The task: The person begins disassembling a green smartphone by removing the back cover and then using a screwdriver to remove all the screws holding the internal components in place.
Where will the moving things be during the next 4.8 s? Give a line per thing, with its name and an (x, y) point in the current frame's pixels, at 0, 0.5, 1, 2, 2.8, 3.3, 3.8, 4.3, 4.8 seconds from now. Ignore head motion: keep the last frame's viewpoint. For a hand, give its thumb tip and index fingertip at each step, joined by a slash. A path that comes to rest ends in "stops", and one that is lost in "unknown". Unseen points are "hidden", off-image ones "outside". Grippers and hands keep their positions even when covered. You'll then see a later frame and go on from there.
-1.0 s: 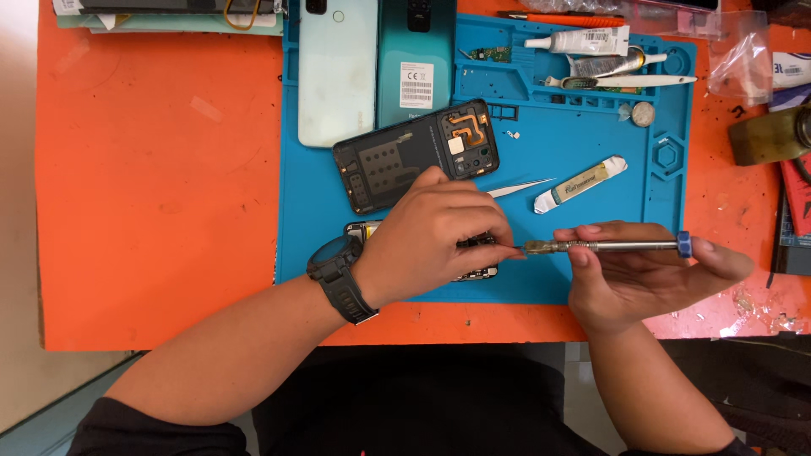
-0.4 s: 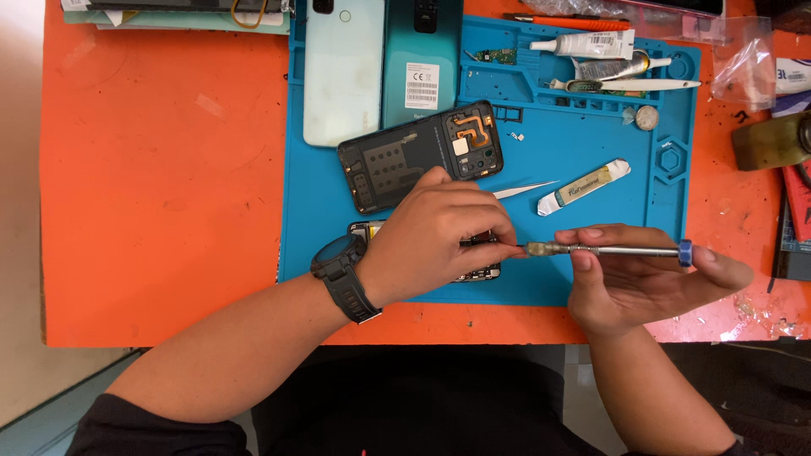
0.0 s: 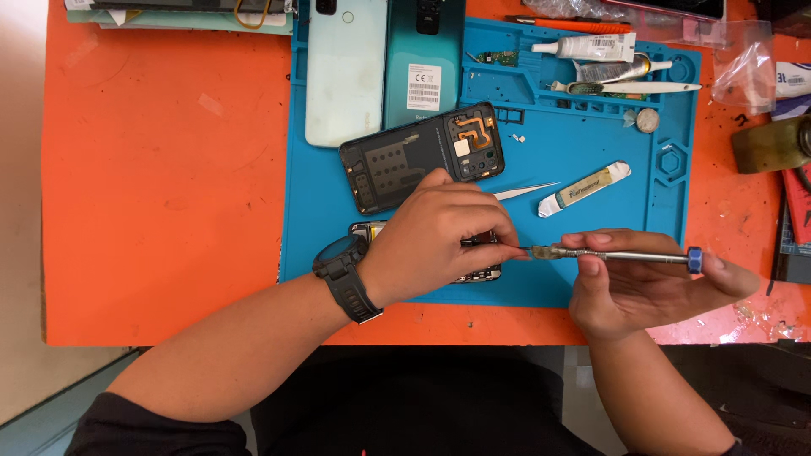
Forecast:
metal screwdriver with blue cap: (613, 256) (612, 254) (609, 256) (555, 263) (553, 259) (543, 262) (543, 256) (541, 250) (535, 255)
left hand: (524, 254)/(509, 254) (523, 254)/(508, 254) (522, 251)/(508, 254) (478, 295)/(481, 225) stops
right hand: (592, 256)/(690, 265) (589, 257)/(688, 263) (582, 255)/(686, 265) (527, 264)/(607, 262) (531, 264)/(603, 263) (524, 273)/(588, 274) (544, 266)/(589, 263) (523, 257)/(575, 252) (509, 267)/(563, 257)

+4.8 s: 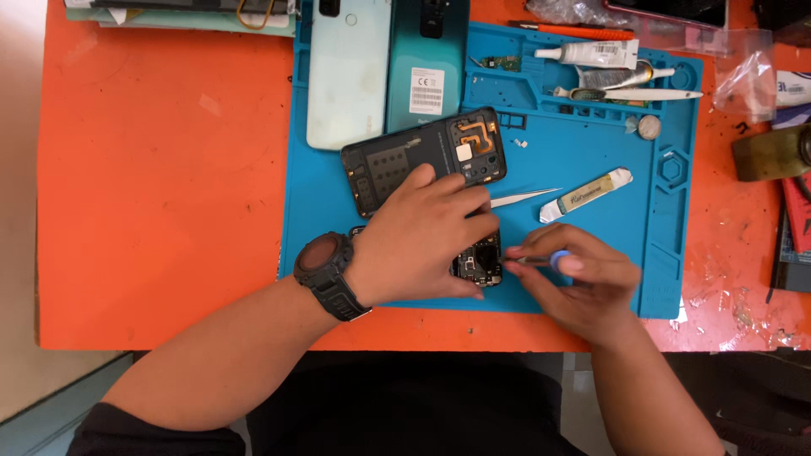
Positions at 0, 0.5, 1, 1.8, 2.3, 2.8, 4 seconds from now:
metal screwdriver with blue cap: (539, 261) (576, 240) (597, 252) (624, 264) (622, 262) (594, 267) (549, 283)
left hand: (479, 297)/(482, 230) (520, 262)/(508, 238) (523, 251)/(527, 252) (518, 257)/(508, 257) (521, 259)/(514, 260) (503, 305)/(522, 230) (477, 304)/(488, 256)
right hand: (511, 272)/(568, 264) (542, 247)/(649, 242) (553, 252)/(669, 258) (591, 265)/(704, 281) (589, 263)/(699, 275) (563, 277)/(666, 278) (538, 291)/(601, 298)

